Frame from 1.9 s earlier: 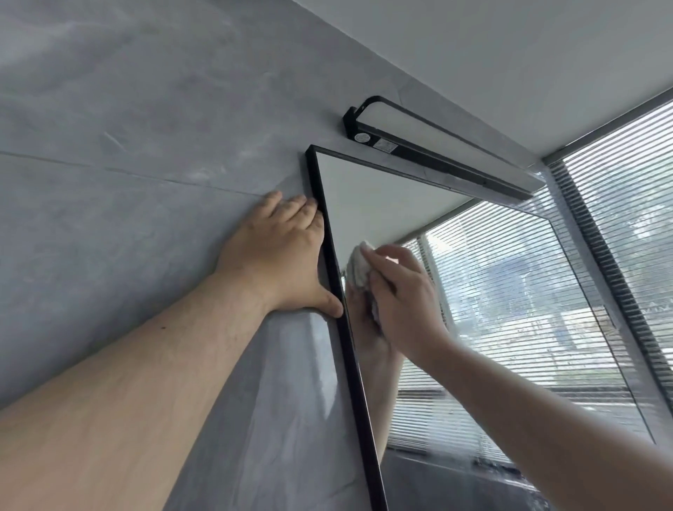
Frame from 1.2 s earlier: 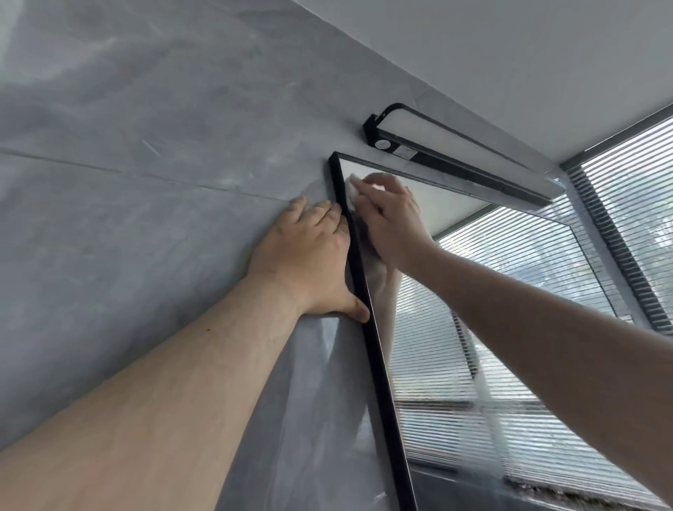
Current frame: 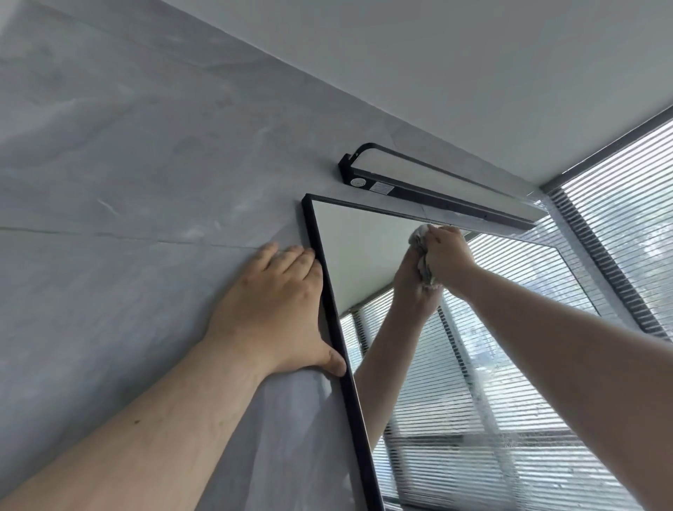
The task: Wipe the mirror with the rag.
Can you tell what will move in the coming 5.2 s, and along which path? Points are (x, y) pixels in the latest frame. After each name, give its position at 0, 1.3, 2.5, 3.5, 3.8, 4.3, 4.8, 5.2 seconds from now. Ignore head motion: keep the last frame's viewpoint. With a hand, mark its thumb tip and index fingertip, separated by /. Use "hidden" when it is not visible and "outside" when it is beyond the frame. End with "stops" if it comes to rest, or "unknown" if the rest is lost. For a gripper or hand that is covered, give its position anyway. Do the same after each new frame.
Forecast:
crumpled light gray rag: (425, 253) (368, 378) (454, 342) (460, 315) (420, 290) (397, 277) (440, 276) (432, 273)
right hand: (424, 232)/(413, 245) (358, 360)/(342, 339) (457, 310)/(446, 316) (468, 304)/(450, 308) (424, 268)/(415, 279) (403, 257)/(387, 257) (446, 270)/(429, 264) (443, 265)/(426, 258)

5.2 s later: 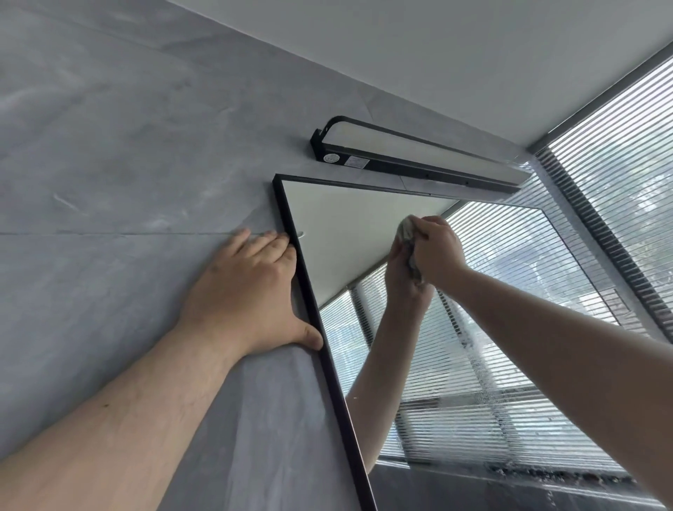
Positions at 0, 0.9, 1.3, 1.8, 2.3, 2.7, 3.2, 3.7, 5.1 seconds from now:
crumpled light gray rag: (411, 244) (406, 214) (433, 219) (317, 205) (330, 302) (345, 366) (331, 299) (350, 345) (350, 296)
left hand: (337, 341)/(297, 232) (335, 345)/(299, 235) (335, 344)/(299, 234) (336, 343)/(296, 238) (333, 342)/(298, 236) (332, 343)/(296, 249) (329, 336)/(299, 249) (330, 339)/(297, 253) (331, 340)/(301, 256)
right hand: (421, 236)/(404, 230) (415, 204)/(397, 214) (434, 212)/(422, 209) (332, 213)/(310, 190) (346, 310)/(316, 283) (350, 379)/(339, 351) (329, 305)/(323, 294) (350, 350)/(341, 341) (345, 276)/(351, 285)

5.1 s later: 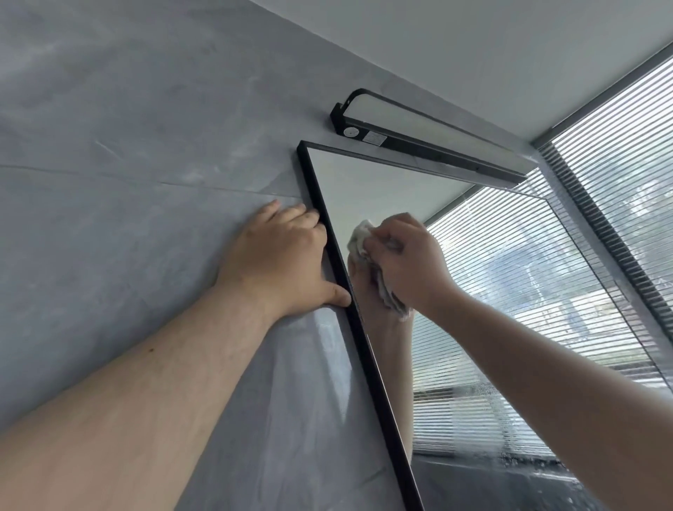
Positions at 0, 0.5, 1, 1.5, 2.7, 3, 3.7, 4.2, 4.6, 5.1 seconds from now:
crumpled light gray rag: (373, 261) (381, 338) (358, 276) (433, 297) (418, 257) (352, 246) (428, 242) (364, 226) (417, 249) (336, 198)
left hand: (359, 297)/(327, 220) (359, 298)/(324, 221) (357, 297)/(327, 226) (359, 298)/(325, 223) (359, 295)/(329, 221) (361, 295)/(330, 222) (360, 291)/(331, 220) (361, 289)/(331, 215) (358, 290)/(329, 229) (352, 272)/(320, 240)
right hand: (369, 242)/(374, 250) (375, 327)/(368, 316) (343, 241)/(345, 248) (435, 264)/(422, 268) (422, 232)/(410, 241) (348, 212)/(341, 207) (430, 217)/(418, 221) (364, 198)/(358, 197) (421, 220)/(408, 229) (327, 161)/(324, 165)

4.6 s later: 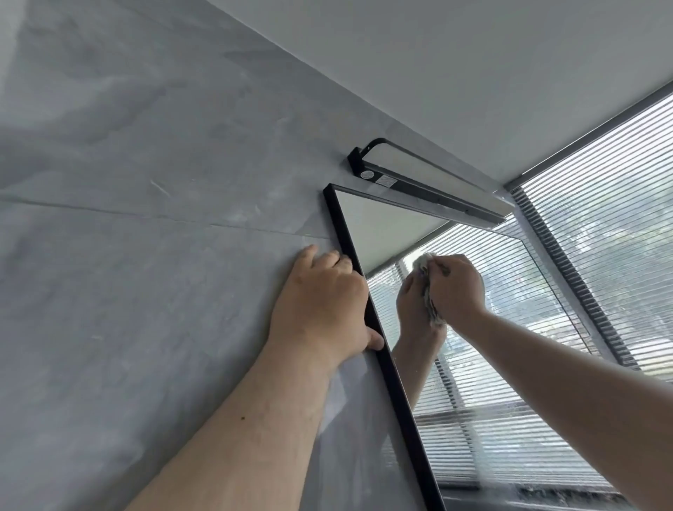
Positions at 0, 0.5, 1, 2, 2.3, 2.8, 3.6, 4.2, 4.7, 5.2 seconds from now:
crumpled light gray rag: (429, 289) (360, 239) (357, 228) (397, 231) (459, 277) (427, 238) (447, 302) (411, 273) (443, 257) (366, 256)
left hand: (390, 334)/(359, 271) (386, 316)/(351, 282) (371, 293)/(336, 197) (370, 293)/(335, 198) (369, 294)/(334, 198) (369, 293)/(335, 199) (372, 294)/(332, 205) (373, 296)/(333, 204) (371, 296)/(334, 201) (369, 296)/(334, 208)
right hand: (433, 263)/(421, 269) (356, 205)/(350, 207) (355, 190)/(357, 202) (399, 200)/(392, 218) (462, 250)/(456, 266) (425, 218)/(416, 227) (448, 298)/(436, 285) (415, 266)/(400, 263) (447, 252)/(431, 247) (376, 254)/(354, 236)

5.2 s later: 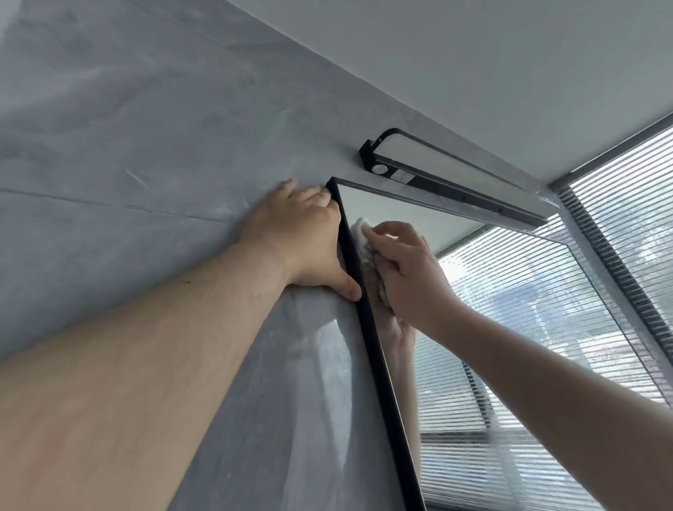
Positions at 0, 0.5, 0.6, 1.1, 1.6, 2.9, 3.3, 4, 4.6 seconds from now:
crumpled light gray rag: (370, 256) (363, 224) (359, 228) (359, 237) (375, 292) (425, 471) (468, 350) (420, 440) (421, 406)
left hand: (366, 300)/(336, 203) (368, 299)/(335, 204) (368, 299)/(334, 208) (368, 299)/(333, 214) (368, 301)/(331, 235) (400, 395)/(356, 280) (403, 397)/(356, 286) (401, 399)/(355, 287) (401, 407)/(352, 297)
right hand: (381, 254)/(357, 234) (350, 198)/(349, 198) (350, 212)/(349, 212) (354, 224)/(347, 216) (370, 282)/(363, 269) (430, 470)/(414, 443) (468, 319)/(458, 320) (435, 447)/(417, 422) (421, 386)/(412, 372)

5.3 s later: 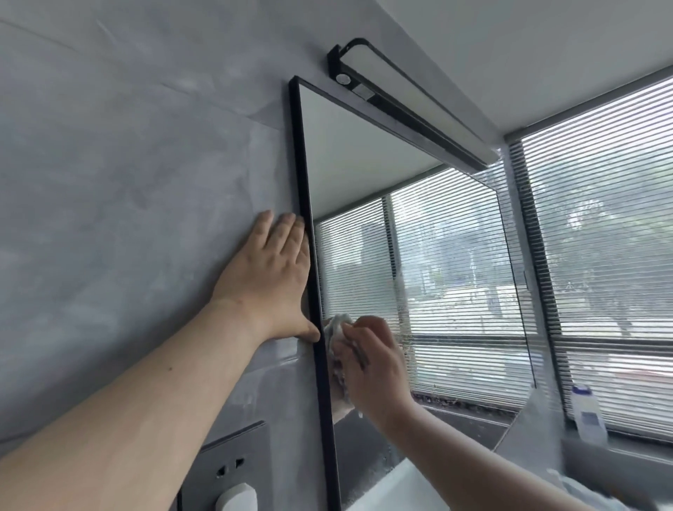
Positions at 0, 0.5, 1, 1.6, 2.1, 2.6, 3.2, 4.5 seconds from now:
crumpled light gray rag: (341, 346) (402, 283) (336, 374) (413, 309) (347, 378) (407, 300) (351, 367) (409, 387)
left hand: (328, 328)/(305, 223) (330, 330)/(307, 223) (331, 332)/(307, 224) (330, 332)/(308, 226) (330, 335)/(309, 234) (333, 348)/(310, 237) (335, 349)/(308, 244) (328, 357)/(302, 255)
right hand: (340, 338)/(339, 334) (409, 266)/(404, 264) (342, 378)/(334, 363) (423, 296)/(416, 299) (352, 372)/(350, 371) (421, 285)/(417, 286) (364, 354)/(361, 347) (427, 375)/(421, 373)

